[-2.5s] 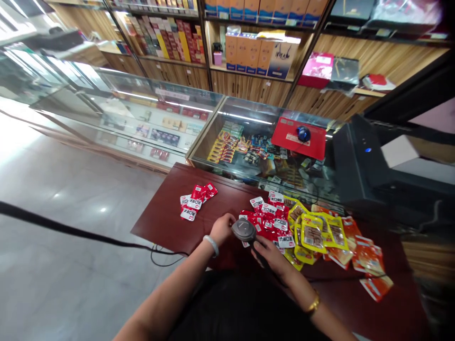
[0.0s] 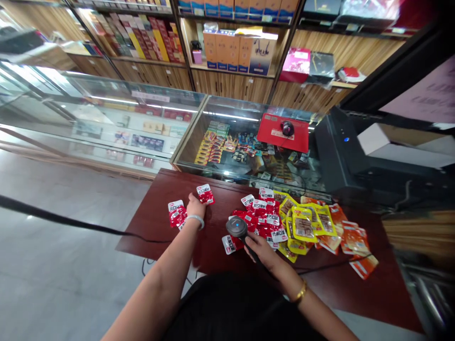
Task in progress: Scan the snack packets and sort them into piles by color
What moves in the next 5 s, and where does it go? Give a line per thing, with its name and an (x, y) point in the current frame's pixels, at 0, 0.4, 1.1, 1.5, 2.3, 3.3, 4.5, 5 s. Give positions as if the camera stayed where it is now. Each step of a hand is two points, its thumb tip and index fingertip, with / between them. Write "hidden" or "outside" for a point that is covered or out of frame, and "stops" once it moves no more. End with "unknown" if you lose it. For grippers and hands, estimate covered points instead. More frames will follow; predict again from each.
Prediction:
handheld barcode scanner: (237, 227) (241, 225) (229, 236) (242, 234) (246, 240) hidden (277, 244) (277, 248)
red and white snack packet: (205, 195) (227, 209) hidden hidden hidden hidden hidden hidden
red and white snack packet: (182, 221) (182, 221) (184, 221) (218, 219) (217, 215) hidden hidden hidden
red and white snack packet: (176, 211) (176, 211) (176, 211) (176, 211) (176, 211) (177, 210) (246, 224) (245, 224)
left hand: (208, 202)/(194, 195) (224, 213)/(222, 215) (189, 220)/(175, 226) (213, 226)/(211, 228) (212, 217)/(209, 219) (183, 211)/(168, 216) (248, 218)/(245, 216) (226, 247)/(219, 233)
right hand: (246, 237)/(242, 240) (248, 234)/(245, 239) (239, 246)/(234, 246) (251, 245)/(247, 249) (256, 253)/(249, 251) unknown

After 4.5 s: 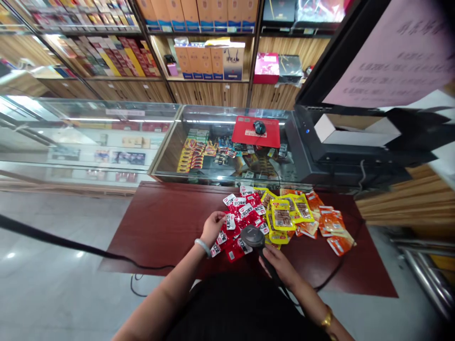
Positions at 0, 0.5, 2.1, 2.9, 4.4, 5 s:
handheld barcode scanner: (254, 238) (254, 242) (221, 255) (175, 242) (180, 229) (208, 221)
red and white snack packet: hidden hidden hidden (180, 213) (169, 205) (169, 205)
red and white snack packet: hidden hidden hidden hidden (171, 226) (157, 219)
left hand: (227, 217)/(225, 217) (211, 250)/(204, 237) (218, 227)/(217, 221) (168, 211)/(169, 216) (170, 228)/(168, 232) (212, 253)/(209, 237)
right hand: (262, 249)/(259, 255) (265, 252)/(259, 255) (228, 275)/(227, 273) (178, 254)/(184, 254) (185, 237)/(188, 241) (212, 231)/(216, 241)

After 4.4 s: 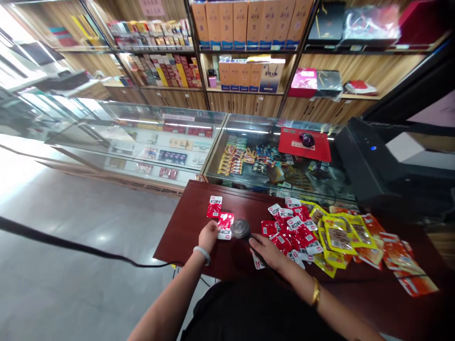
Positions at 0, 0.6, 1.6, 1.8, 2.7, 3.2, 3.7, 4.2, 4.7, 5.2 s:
handheld barcode scanner: (241, 229) (270, 226) (248, 234) (245, 237) (277, 243) (255, 238) (268, 238) (281, 238) (270, 240) (256, 244)
red and white snack packet: (225, 225) (215, 215) (215, 215) (215, 215) (215, 215) (215, 215) (215, 215) (215, 215) (215, 215) hidden
red and white snack packet: (257, 259) (261, 257) (233, 233) (227, 232) (213, 232) stops
red and white snack packet: hidden hidden hidden hidden (259, 236) (233, 236) (197, 224) stops
red and white snack packet: hidden hidden hidden hidden hidden (271, 226) (271, 226) (270, 224) (255, 226) (226, 219)
left hand: (219, 227)/(217, 230) (262, 260)/(257, 243) (228, 237)/(225, 236) (220, 235)/(217, 234) (258, 241)/(256, 235) (232, 243)/(226, 237) (251, 228)/(250, 219) (265, 226)/(263, 218) (249, 223)/(249, 222) (217, 221)/(216, 218)
right hand: (250, 238)/(247, 243) (278, 237)/(278, 248) (258, 244)/(256, 251) (255, 246)/(251, 250) (285, 254)/(281, 260) (266, 251)/(259, 252) (278, 250)/(273, 254) (288, 250)/(283, 256) (280, 251)/(275, 255) (267, 256)/(260, 256)

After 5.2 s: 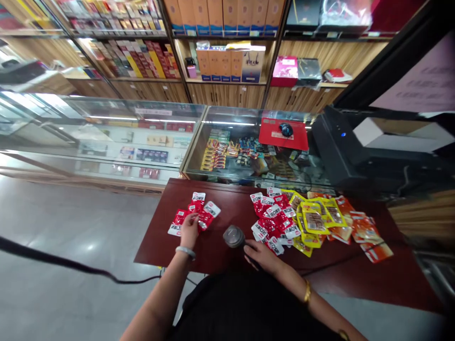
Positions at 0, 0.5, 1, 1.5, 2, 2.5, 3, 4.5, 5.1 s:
handheld barcode scanner: (235, 237) (254, 234) (256, 232) (235, 229) (231, 231) (267, 227) (281, 229) (228, 229) (270, 230)
red and white snack packet: (208, 215) (187, 211) (187, 211) (187, 211) (187, 211) (187, 211) (187, 211) hidden hidden
red and white snack packet: hidden (250, 224) (244, 231) (223, 235) (186, 222) (193, 224) (193, 224) hidden hidden
red and white snack packet: hidden hidden hidden hidden hidden hidden (267, 201) hidden (192, 215)
left hand: (198, 218)/(198, 215) (253, 224)/(250, 219) (238, 228)/(237, 230) (216, 234)/(216, 236) (189, 221)/(185, 217) (259, 214)/(259, 211) (274, 217)/(269, 209) unknown
right hand: (244, 247)/(239, 248) (263, 245)/(259, 249) (263, 242)/(262, 249) (243, 237)/(241, 242) (239, 241)/(237, 244) (274, 238)/(270, 246) (288, 240)/(283, 249) (235, 239)/(233, 241) (276, 240)/(273, 248)

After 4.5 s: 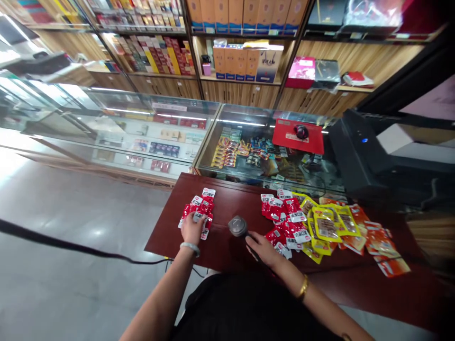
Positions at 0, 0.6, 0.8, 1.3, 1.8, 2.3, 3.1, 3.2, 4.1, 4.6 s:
handheld barcode scanner: (238, 226) (280, 231) (287, 232) (287, 233) (271, 226) (234, 220) (284, 227) (285, 227) (233, 229) (246, 227)
red and white snack packet: hidden (269, 199) (268, 198) (270, 199) (250, 211) (199, 200) (199, 195) (199, 195) hidden hidden
red and white snack packet: hidden hidden hidden hidden (267, 203) (267, 203) (269, 200) (270, 201) (197, 215) (186, 214)
right hand: (246, 237)/(242, 239) (288, 242)/(283, 250) (296, 244)/(289, 251) (295, 244)/(288, 251) (278, 237)/(275, 246) (240, 229)/(238, 230) (291, 238)/(286, 245) (293, 239)/(287, 245) (240, 240)/(238, 236) (254, 238)/(251, 235)

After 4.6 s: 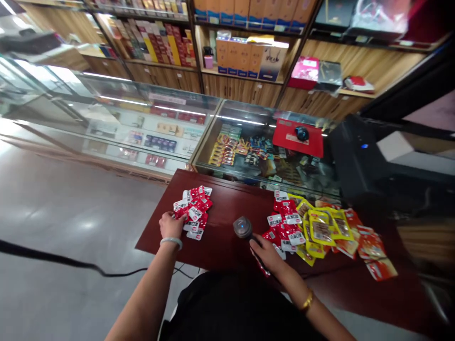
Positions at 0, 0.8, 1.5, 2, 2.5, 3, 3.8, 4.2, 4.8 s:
handheld barcode scanner: (243, 228) (300, 238) (252, 226) (259, 229) (265, 231) (289, 238) (244, 238) (233, 235) (251, 233)
red and white snack packet: hidden (265, 244) (236, 227) (185, 217) hidden hidden hidden hidden hidden
red and white snack packet: (264, 270) (264, 270) (264, 270) (264, 270) (264, 270) (267, 258) (226, 220) (210, 213) hidden
left hand: (185, 214)/(173, 213) (267, 249)/(266, 233) (240, 234)/(236, 229) (193, 223)/(189, 224) (209, 228)/(203, 225) (271, 260)/(268, 246) (226, 225)/(221, 225) (209, 216)/(203, 217) (222, 212)/(219, 206)
right hand: (251, 241)/(248, 236) (307, 251)/(302, 259) (260, 237)/(255, 239) unknown

